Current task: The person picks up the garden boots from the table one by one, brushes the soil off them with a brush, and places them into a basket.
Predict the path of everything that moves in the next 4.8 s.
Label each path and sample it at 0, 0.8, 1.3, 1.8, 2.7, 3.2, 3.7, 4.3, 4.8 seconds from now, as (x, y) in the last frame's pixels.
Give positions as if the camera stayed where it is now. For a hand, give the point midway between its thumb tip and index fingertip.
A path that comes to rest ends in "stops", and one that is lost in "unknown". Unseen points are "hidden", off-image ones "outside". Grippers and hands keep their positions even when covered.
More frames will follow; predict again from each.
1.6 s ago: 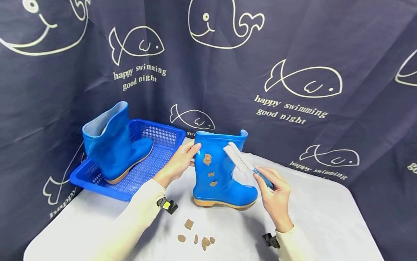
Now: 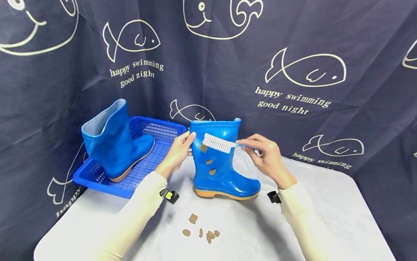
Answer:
white brush with blue handle: (232, 145) (233, 152) (235, 161) (235, 161) (237, 167) (236, 174) (235, 182) (239, 177) (245, 186)
left hand: (201, 132) (203, 132) (203, 131) (203, 132) (203, 132) (202, 132) (202, 132) (203, 132) (209, 128)
right hand: (244, 146) (246, 153) (247, 163) (248, 164) (248, 169) (249, 176) (246, 182) (250, 179) (256, 188)

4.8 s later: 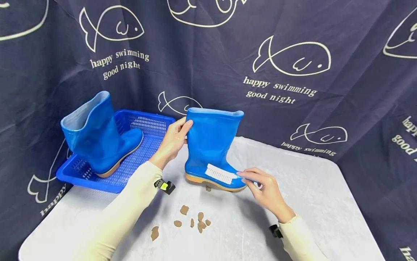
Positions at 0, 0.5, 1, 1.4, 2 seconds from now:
blue rubber boot: (212, 151) (198, 121) (139, 97) (119, 102) hidden
white brush with blue handle: (234, 177) (250, 175) (263, 166) (268, 167) hidden
left hand: (197, 120) (177, 85) (110, 60) (82, 65) unknown
right hand: (245, 178) (262, 178) (272, 173) (277, 174) unknown

